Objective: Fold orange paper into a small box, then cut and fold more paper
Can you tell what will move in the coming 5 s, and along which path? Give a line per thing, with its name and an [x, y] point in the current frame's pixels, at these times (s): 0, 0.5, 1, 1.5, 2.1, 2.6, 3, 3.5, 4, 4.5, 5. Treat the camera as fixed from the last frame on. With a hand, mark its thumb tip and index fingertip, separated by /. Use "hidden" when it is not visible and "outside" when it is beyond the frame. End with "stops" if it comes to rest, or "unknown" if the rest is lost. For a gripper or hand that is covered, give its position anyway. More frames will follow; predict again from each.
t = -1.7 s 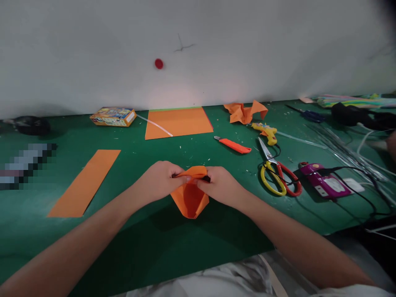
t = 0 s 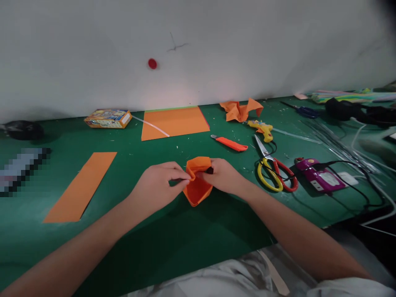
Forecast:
folded orange paper box: [197, 181] [196, 184] [195, 188] [195, 186] [192, 192] [180, 182] [182, 177] [182, 177] [190, 180] stops
left hand: [187, 179]/[190, 182] [186, 181]/[188, 183] [187, 183]/[184, 181] [188, 181]/[187, 179] [180, 188]/[185, 187] [175, 182]/[180, 180] [180, 180]/[185, 171] [180, 178]/[184, 175] [189, 179]/[183, 166] [185, 177]/[174, 171] [186, 178]/[179, 165]
right hand: [201, 174]/[194, 175] [198, 178]/[194, 179] [197, 183]/[196, 180] [196, 180]/[195, 180] [198, 190]/[190, 186] [198, 181]/[200, 180] [185, 193]/[184, 190] [183, 202]/[186, 196] [199, 172]/[197, 174] [203, 172]/[201, 173] [205, 179]/[205, 177]

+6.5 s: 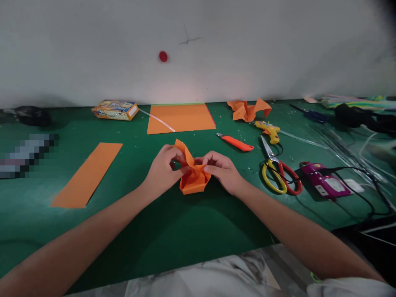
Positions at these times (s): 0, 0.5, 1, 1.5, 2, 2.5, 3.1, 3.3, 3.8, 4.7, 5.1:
folded orange paper box: [194, 172] [195, 171] [195, 174] [193, 178] [193, 177] [192, 177] [189, 177] [188, 176] [190, 178] [190, 178] [190, 183]
left hand: [188, 167]/[182, 162] [192, 167]/[179, 150] [195, 172]/[191, 167] [189, 176]/[191, 170] [190, 172]/[191, 171] [195, 173]/[194, 170] [179, 176]/[179, 168] [179, 176]/[177, 172] [182, 172]/[185, 176] [188, 175]/[181, 167] [192, 176]/[186, 171]
right hand: [203, 169]/[206, 167] [206, 163]/[209, 163] [205, 165]/[208, 164] [201, 177]/[200, 180] [202, 176]/[201, 178] [198, 174]/[199, 178] [197, 174]/[197, 177] [197, 175]/[197, 178] [197, 175]/[195, 178] [196, 175]/[199, 167] [196, 176]/[192, 160]

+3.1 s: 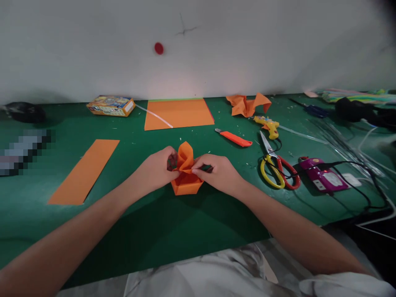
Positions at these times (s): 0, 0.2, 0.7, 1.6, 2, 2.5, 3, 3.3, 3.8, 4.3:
left hand: [176, 172]/[176, 165] [176, 172]/[174, 168] [179, 168]/[183, 173] [185, 171]/[177, 163] [189, 172]/[184, 168] [183, 175]/[177, 164] [180, 170]/[176, 167] [180, 170]/[182, 170] [178, 169]/[182, 169] [178, 177]/[175, 173]
right hand: [195, 170]/[194, 173] [194, 171]/[194, 174] [194, 171]/[192, 174] [193, 171]/[197, 163] [193, 172]/[189, 156] [193, 174]/[189, 172] [192, 174]/[199, 173] stops

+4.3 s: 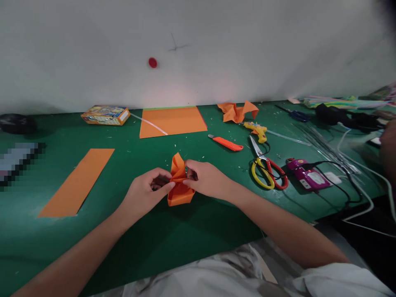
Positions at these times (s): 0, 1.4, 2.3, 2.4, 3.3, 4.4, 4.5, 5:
folded orange paper box: [179, 182] [177, 186] [184, 181] [183, 180] [182, 176] [183, 174] [182, 176] [182, 179]
left hand: [174, 182]/[171, 180] [170, 182]/[168, 182] [172, 177]/[170, 181] [173, 175]/[169, 180] [175, 171]/[180, 169] [173, 157]/[177, 160] [172, 154]/[175, 160] [179, 167]/[175, 172]
right hand: [186, 181]/[192, 177] [181, 179]/[183, 181] [197, 174]/[193, 176] [196, 175]/[192, 175] [190, 171]/[189, 174] unknown

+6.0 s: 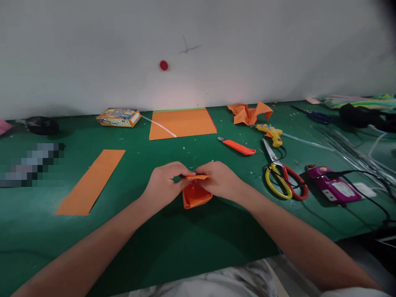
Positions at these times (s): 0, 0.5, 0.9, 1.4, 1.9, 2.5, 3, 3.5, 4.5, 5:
folded orange paper box: [196, 191] [198, 189] [198, 185] [194, 180] [185, 174] [183, 172] [188, 176] [190, 180] stops
left hand: [192, 176]/[194, 178] [193, 175]/[193, 178] [193, 178]/[193, 177] [186, 172]/[184, 178] [181, 168]/[179, 172] [181, 166]/[179, 170] [185, 168]/[179, 175] [187, 171]/[183, 177] unknown
right hand: [202, 181]/[204, 186] [201, 177]/[205, 185] [200, 177]/[209, 181] [199, 170]/[197, 167] [185, 192]/[185, 185] [183, 187]/[187, 185] [196, 196]/[196, 194] [202, 192]/[199, 196] [205, 193]/[195, 197] [202, 190]/[200, 193]

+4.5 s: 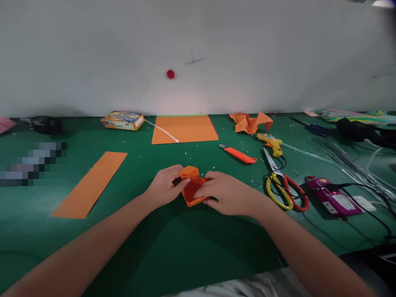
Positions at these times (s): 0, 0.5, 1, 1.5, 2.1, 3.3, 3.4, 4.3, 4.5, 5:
folded orange paper box: [193, 186] [192, 187] [196, 190] [196, 191] [198, 195] [201, 193] stops
right hand: [207, 200]/[197, 203] [205, 197]/[202, 200] [201, 180]/[196, 179] [207, 181]/[198, 182] [208, 182]/[198, 186] [212, 185]/[197, 181] [210, 184]/[197, 181] [206, 181]/[205, 178] [205, 182]/[204, 181] [206, 185]/[203, 182]

